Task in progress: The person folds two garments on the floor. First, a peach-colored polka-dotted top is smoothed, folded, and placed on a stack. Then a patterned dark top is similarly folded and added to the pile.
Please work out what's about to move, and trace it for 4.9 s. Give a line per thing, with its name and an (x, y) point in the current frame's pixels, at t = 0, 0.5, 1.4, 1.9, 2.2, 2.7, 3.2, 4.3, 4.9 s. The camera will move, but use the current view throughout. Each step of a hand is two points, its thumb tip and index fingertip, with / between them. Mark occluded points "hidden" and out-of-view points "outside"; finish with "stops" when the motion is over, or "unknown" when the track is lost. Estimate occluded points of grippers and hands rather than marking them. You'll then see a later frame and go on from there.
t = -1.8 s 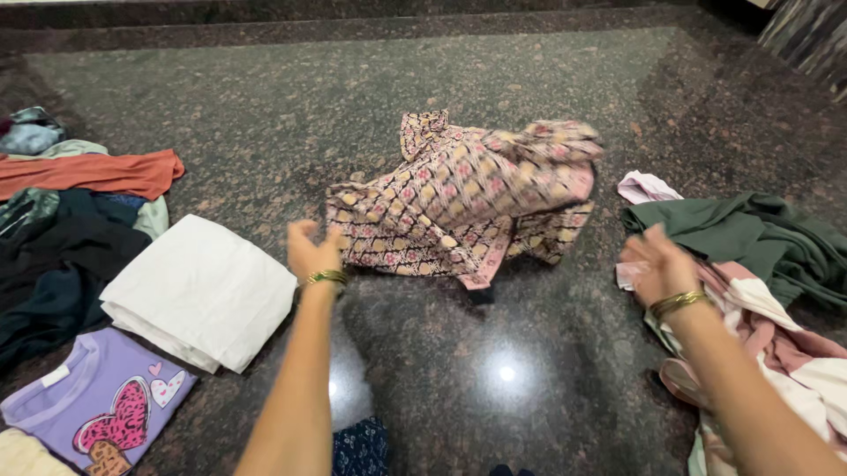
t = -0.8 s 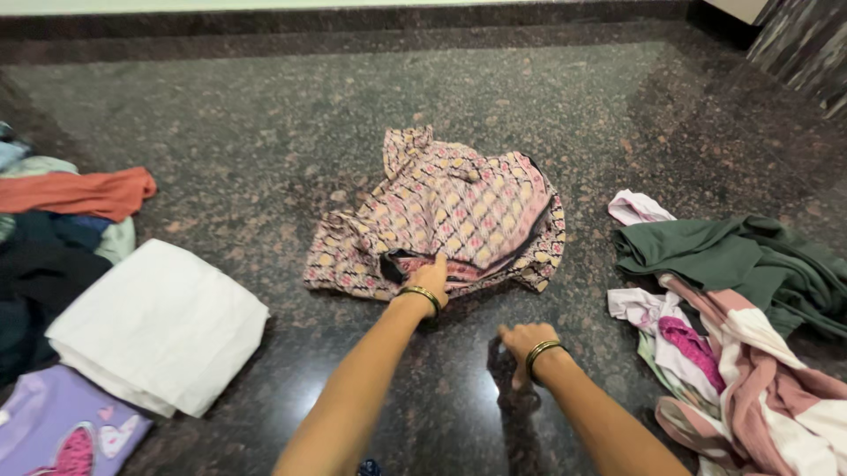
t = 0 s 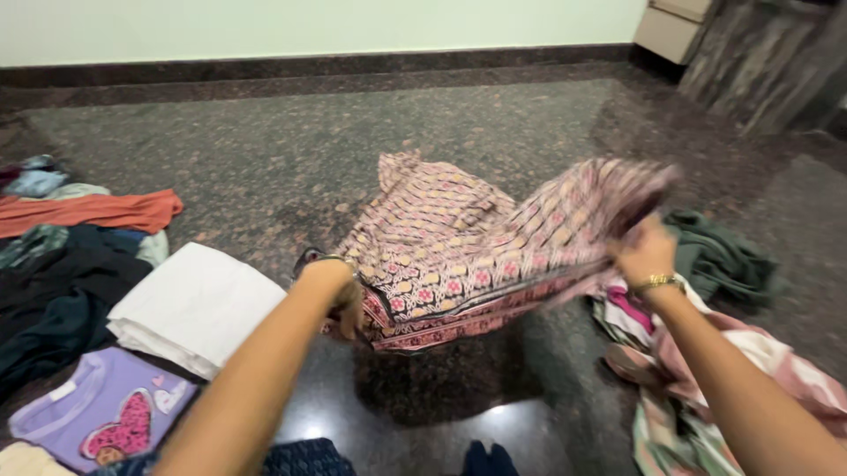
dark pink and yellow floral patterned garment: (470, 258) (459, 282) (480, 280) (483, 275) (483, 279) (489, 300) (480, 302) (523, 300) (532, 321)
left hand: (353, 330)/(362, 336) (567, 340)/(552, 307) (489, 259)/(483, 200) (496, 228)/(502, 234) (574, 235)/(593, 236) (541, 293)/(533, 227) (499, 215)/(504, 204) (520, 258)/(524, 233) (526, 234)/(523, 237)
right hand: (611, 244)/(635, 226) (598, 294)/(598, 292) (630, 293)/(629, 284) (606, 261)/(651, 248) (591, 285)/(599, 260) (616, 248)/(594, 246) (619, 272)/(610, 257) (680, 254)/(653, 244) (633, 273)/(655, 228)

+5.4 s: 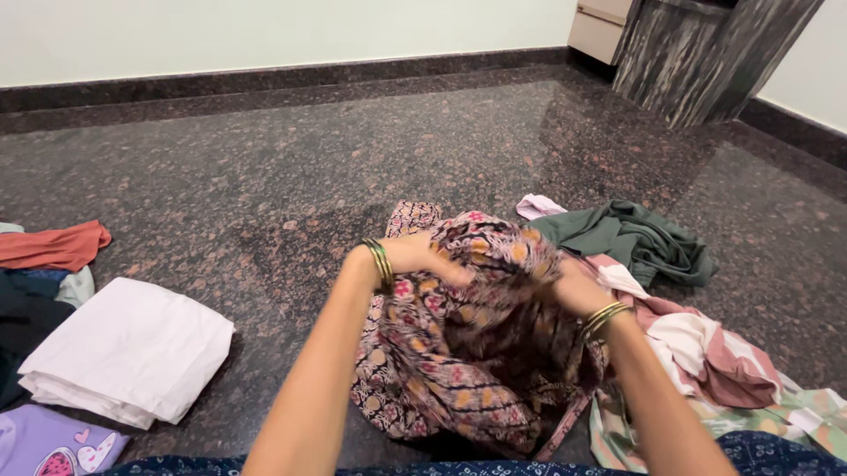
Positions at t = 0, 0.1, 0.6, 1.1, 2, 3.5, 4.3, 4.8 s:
dark pink and yellow floral patterned garment: (476, 331) (476, 330) (498, 328) (488, 328) (489, 323) (478, 317) (480, 275) (487, 326)
left hand: (459, 275)/(460, 262) (437, 294)/(429, 256) (472, 236)/(474, 239) (473, 285)/(475, 251) (455, 262)/(437, 247) (470, 204)/(473, 194) (468, 194)/(482, 207) (424, 261)/(424, 256)
right hand: (532, 290)/(529, 270) (566, 263)/(552, 258) (577, 245)/(597, 214) (567, 264)/(572, 266) (569, 260)/(578, 243) (500, 312)/(486, 293) (506, 260)/(574, 180) (560, 265)/(541, 260)

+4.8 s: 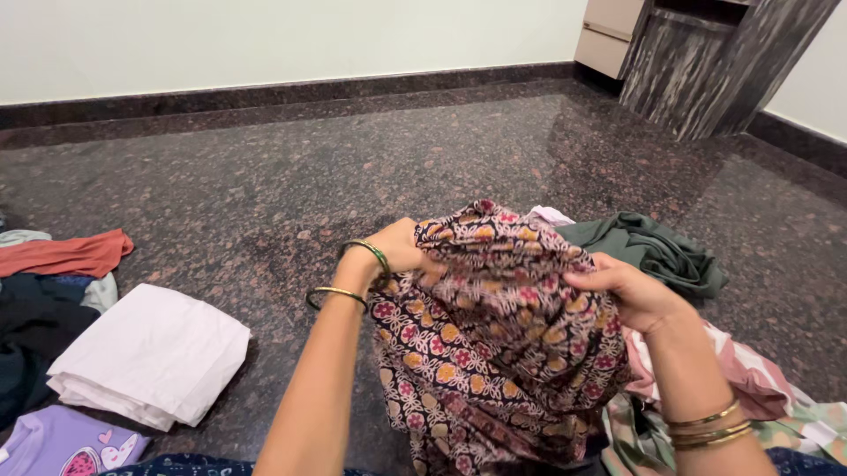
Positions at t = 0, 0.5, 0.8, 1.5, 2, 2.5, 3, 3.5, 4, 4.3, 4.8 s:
dark pink and yellow floral patterned garment: (496, 337) (495, 333) (502, 327) (515, 323) (509, 312) (492, 319) (464, 315) (496, 342) (508, 331) (503, 345) (494, 293)
left hand: (435, 272)/(435, 268) (495, 265)/(512, 244) (479, 268)/(493, 245) (501, 268)/(508, 241) (495, 248)/(528, 247) (482, 272)/(491, 243) (432, 213)/(433, 205) (499, 299)/(481, 294) (487, 255)/(475, 264) (481, 234)/(487, 247) (352, 159)/(375, 156)
right hand: (567, 278)/(549, 273) (576, 262)/(584, 243) (556, 267)/(544, 257) (583, 271)/(569, 236) (568, 236)/(600, 208) (583, 243)/(552, 247) (587, 272)/(575, 279) (533, 275)/(540, 222) (644, 215)/(656, 178) (597, 231)/(644, 214) (589, 270)/(588, 266)

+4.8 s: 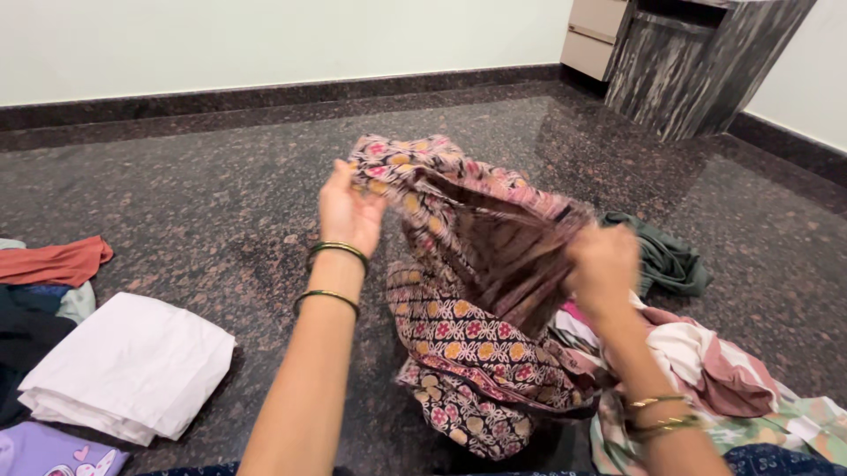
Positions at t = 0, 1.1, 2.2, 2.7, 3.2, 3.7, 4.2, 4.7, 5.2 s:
dark pink and yellow floral patterned garment: (483, 291) (491, 311) (509, 288) (515, 294) (516, 284) (515, 296) (533, 304) (539, 316) (533, 322)
left hand: (338, 158)/(362, 155) (429, 159)/(458, 155) (489, 246)/(500, 221) (499, 222)/(513, 223) (471, 191)/(506, 197) (493, 194)/(509, 210) (493, 203)/(530, 233) (532, 283)/(536, 266) (534, 250)/(538, 246)
right hand: (577, 267)/(575, 263) (511, 273)/(536, 277) (544, 241)/(535, 233) (565, 215)/(546, 226) (551, 251)/(540, 236) (554, 259)/(538, 242) (624, 225)/(632, 193) (572, 238)/(580, 226) (545, 248)/(545, 230)

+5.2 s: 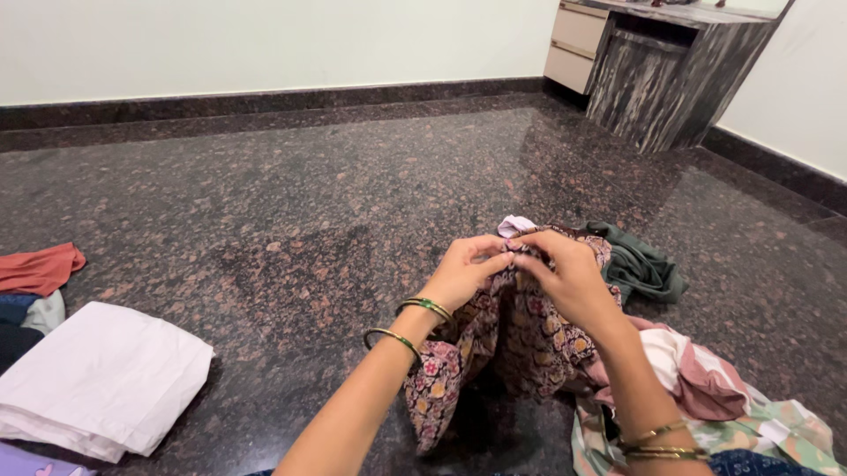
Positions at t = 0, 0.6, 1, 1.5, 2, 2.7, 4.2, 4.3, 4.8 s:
dark pink and yellow floral patterned garment: (510, 331) (534, 312) (525, 307) (508, 308) (513, 76) (416, 112) (391, 315) (397, 322) (386, 261)
left hand: (511, 259)/(515, 255) (485, 334)/(476, 309) (414, 273)/(429, 235) (368, 216)/(369, 232) outside outside (292, 382)/(297, 360) (290, 404)/(292, 378) (247, 234)/(295, 246)
right hand: (521, 257)/(520, 239) (592, 223)/(600, 216) (615, 221)/(615, 225) (605, 290)/(604, 272) outside outside (515, 348)/(505, 344) (519, 367)/(514, 364) (511, 227)/(496, 238)

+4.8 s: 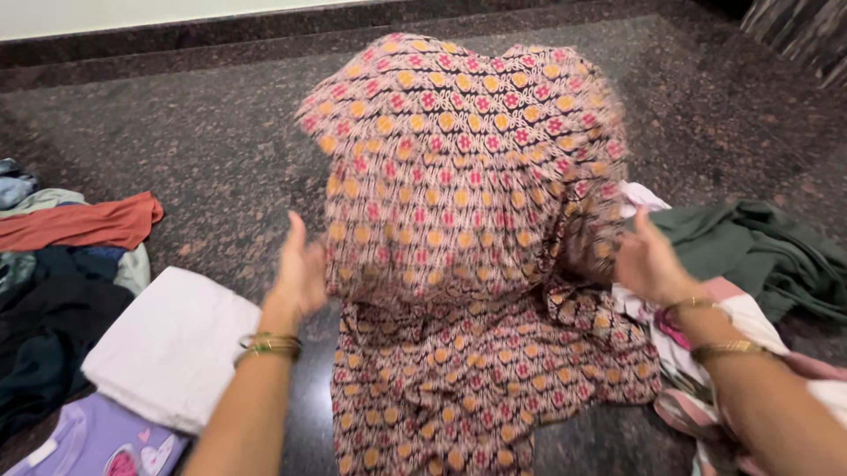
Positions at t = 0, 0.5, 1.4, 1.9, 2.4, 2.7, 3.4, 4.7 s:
dark pink and yellow floral patterned garment: (463, 251) (471, 302) (477, 384) (472, 406) (464, 419) (462, 421) (455, 414) (456, 407)
left hand: (295, 218)/(353, 227) (251, 198)/(273, 202) (530, 320)/(518, 332) (481, 288)/(503, 297) (488, 288)/(494, 304) (511, 295)/(510, 319) (521, 306)/(520, 329) (522, 307)/(522, 320)
right hand: (640, 215)/(609, 221) (712, 171)/(691, 166) (559, 338)/(560, 244) (542, 329)/(531, 315) (530, 333)/(535, 318) (535, 330)/(533, 325) (543, 339)/(543, 350) (553, 326)/(549, 330)

